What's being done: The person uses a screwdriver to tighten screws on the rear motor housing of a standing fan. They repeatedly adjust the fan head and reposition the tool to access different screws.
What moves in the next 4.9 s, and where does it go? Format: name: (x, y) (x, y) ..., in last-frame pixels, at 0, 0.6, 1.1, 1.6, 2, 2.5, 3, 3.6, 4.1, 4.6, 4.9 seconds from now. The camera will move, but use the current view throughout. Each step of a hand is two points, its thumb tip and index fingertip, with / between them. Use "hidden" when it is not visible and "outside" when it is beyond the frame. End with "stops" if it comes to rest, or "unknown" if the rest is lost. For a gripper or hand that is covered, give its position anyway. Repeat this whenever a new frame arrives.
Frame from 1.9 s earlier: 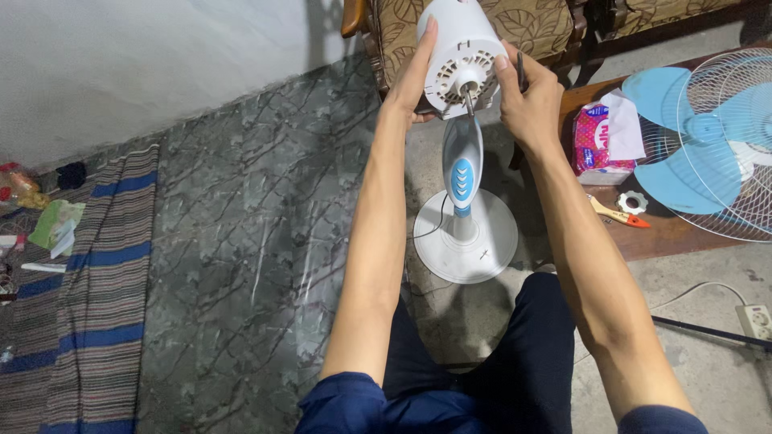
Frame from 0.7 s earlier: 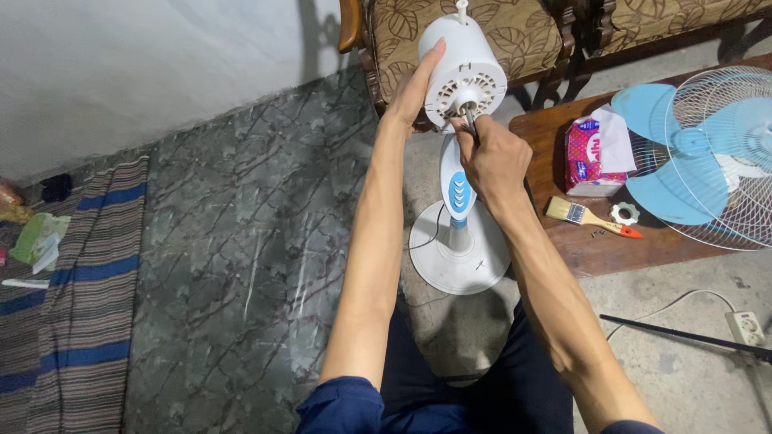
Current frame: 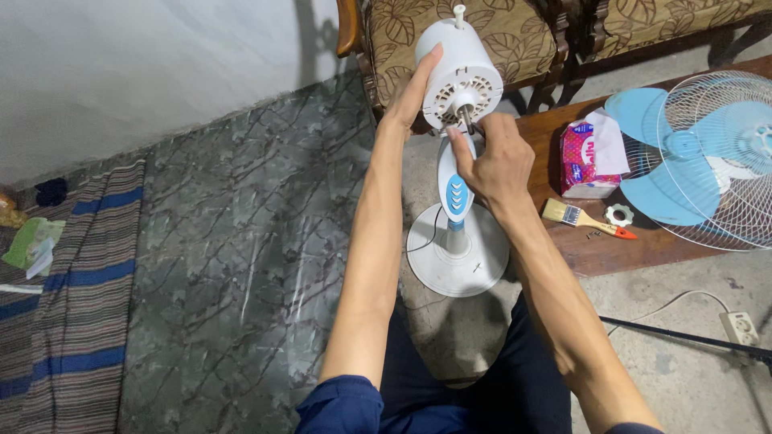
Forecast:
black screwdriver: (475, 128) (465, 133) (465, 132) (463, 135) (463, 136) (475, 128) (519, 78) hidden hidden (506, 131) (506, 127)
left hand: (436, 52)/(446, 73) (436, 52)/(450, 74) (437, 51)/(446, 67) (433, 51)/(448, 65) (434, 52)/(450, 67) (435, 51)/(446, 65) (425, 49)/(443, 54) (445, 53)/(469, 68) (450, 50)/(470, 63) stops
right hand: (457, 134)/(479, 132) (460, 131)/(476, 139) (458, 128)/(478, 140) (457, 130)/(474, 138) (458, 131)/(474, 137) (460, 138)/(480, 127) (487, 70)/(503, 84) (458, 79)/(500, 110) (523, 81)/(507, 102) (468, 133)/(498, 131) (463, 131)/(499, 125)

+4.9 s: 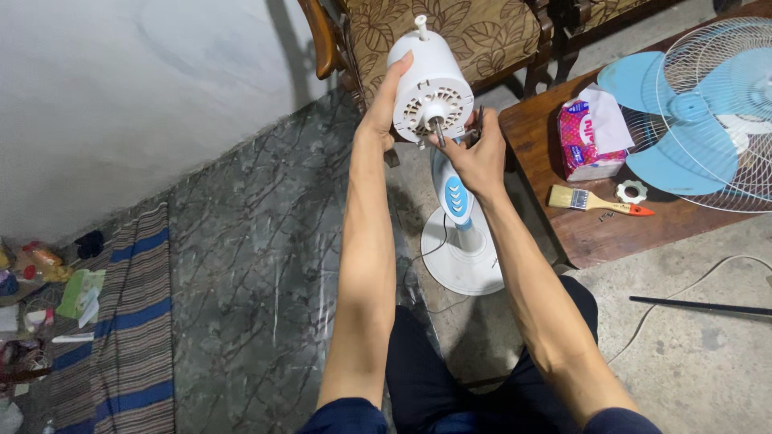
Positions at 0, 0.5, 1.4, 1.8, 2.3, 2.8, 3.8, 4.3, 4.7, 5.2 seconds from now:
black screwdriver: (475, 127) (483, 146) (472, 149) (464, 166) (481, 147) (485, 124) (477, 131) (482, 126) (481, 128) (479, 132)
left hand: (405, 58)/(433, 69) (403, 58)/(426, 70) (403, 61)/(426, 73) (405, 57)/(432, 69) (386, 62)/(422, 68) (428, 137)/(423, 136) (427, 137)/(422, 143) (429, 139)/(422, 139) (431, 137)/(420, 139) (434, 136)/(419, 144)
right hand: (432, 137)/(468, 126) (457, 138)/(464, 132) (455, 134)/(464, 135) (447, 142)/(454, 139) (454, 134)/(462, 137) (446, 129)/(468, 127) (445, 133)/(469, 138) stops

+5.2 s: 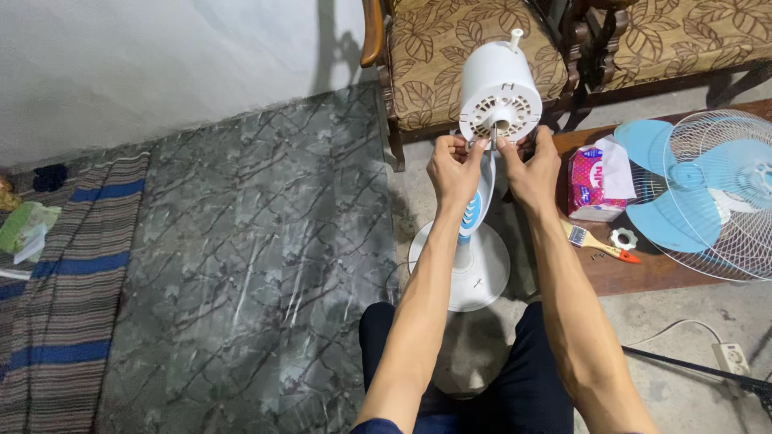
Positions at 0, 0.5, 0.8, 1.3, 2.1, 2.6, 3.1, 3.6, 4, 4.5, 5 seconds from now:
black screwdriver: (530, 145) (535, 140) (542, 138) (532, 144) (505, 180) (497, 177) (506, 190) (570, 109) (554, 116) (558, 130) (551, 132)
right hand: (500, 139)/(521, 145) (505, 140)/(523, 141) (506, 140)/(521, 136) (497, 149)/(512, 130) (505, 153)/(501, 151) (496, 144)/(497, 152) (512, 140)/(505, 157) (525, 121)/(546, 114) (520, 124)/(550, 121) (519, 133)/(547, 126) (515, 135)/(543, 136)

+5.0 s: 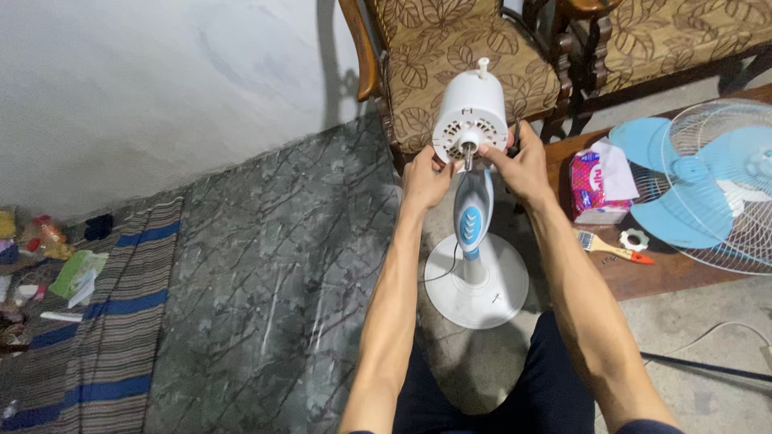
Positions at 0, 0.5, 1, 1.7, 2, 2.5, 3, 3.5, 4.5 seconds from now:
left hand: (460, 162)/(445, 155) (459, 163)/(442, 160) (444, 141)/(437, 127) (454, 140)/(434, 142) (453, 143)/(434, 141) (437, 115)/(429, 107) (421, 102)/(452, 108) (429, 110)/(451, 108) (430, 103)/(443, 104)
right hand: (482, 147)/(508, 145) (486, 151)/(512, 149) (489, 149)/(514, 145) (484, 149)/(508, 146) (483, 154)/(511, 150) (502, 136)/(515, 121) (511, 116)/(499, 134) (486, 123)/(482, 134) (494, 121)/(488, 132)

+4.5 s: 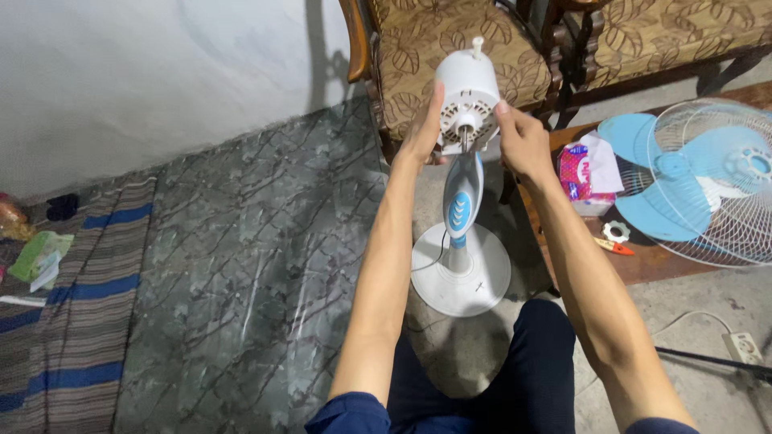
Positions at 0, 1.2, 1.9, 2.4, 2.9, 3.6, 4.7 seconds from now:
white standing fan with motor housing: (467, 108) (468, 100) (471, 101) (469, 100) (479, 101) (477, 88) (477, 88)
black screwdriver: hidden (519, 116) (521, 117) (546, 113) (552, 126) (610, 164) (579, 244)
left hand: (438, 83)/(447, 87) (435, 79)/(441, 85) (438, 78)/(452, 98) (432, 80)/(440, 81) (437, 82)/(450, 90) (582, 178)/(576, 175) (574, 238)/(572, 236)
right hand: (501, 105)/(493, 117) (500, 100)/(495, 101) (503, 100)/(497, 100) (542, 120)/(533, 124) (547, 130)/(537, 134) (592, 161)/(597, 166) (578, 248)/(582, 242)

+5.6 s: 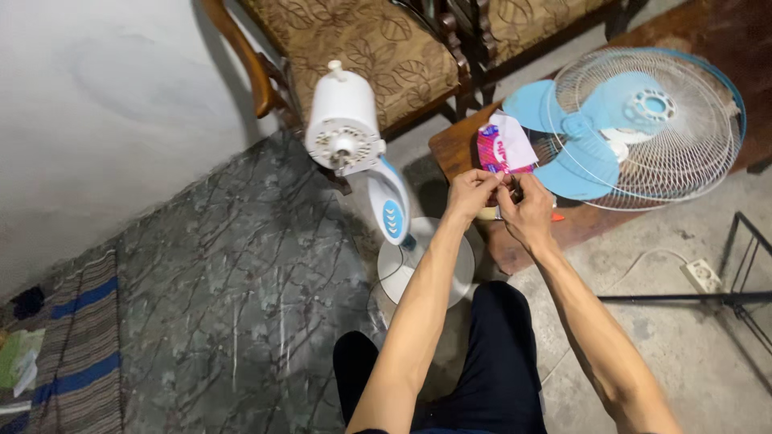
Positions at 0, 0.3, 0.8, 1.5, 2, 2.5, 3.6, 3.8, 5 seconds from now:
white standing fan with motor housing: (343, 131) (343, 131) (334, 129) (332, 142) (331, 143) (336, 140) (340, 133) stops
black screwdriver: (515, 192) (475, 169) (377, 175) (372, 203) (375, 203) (384, 198) (382, 150) (373, 157) (356, 144)
left hand: (499, 174)/(499, 179) (455, 151)/(458, 159) (357, 157)/(368, 160) (355, 161)/(366, 164) (362, 164)/(373, 165) (371, 165)/(385, 172) (309, 122)/(361, 127) (312, 124)/(361, 128) (318, 122)/(352, 115)
right hand: (501, 184)/(508, 181) (461, 172)/(470, 162) (378, 189)/(376, 162) (372, 212)/(357, 188) (374, 214)/(364, 184) (389, 207)/(372, 171) (391, 167)/(379, 135) (382, 166)/(366, 136) (363, 156)/(351, 124)

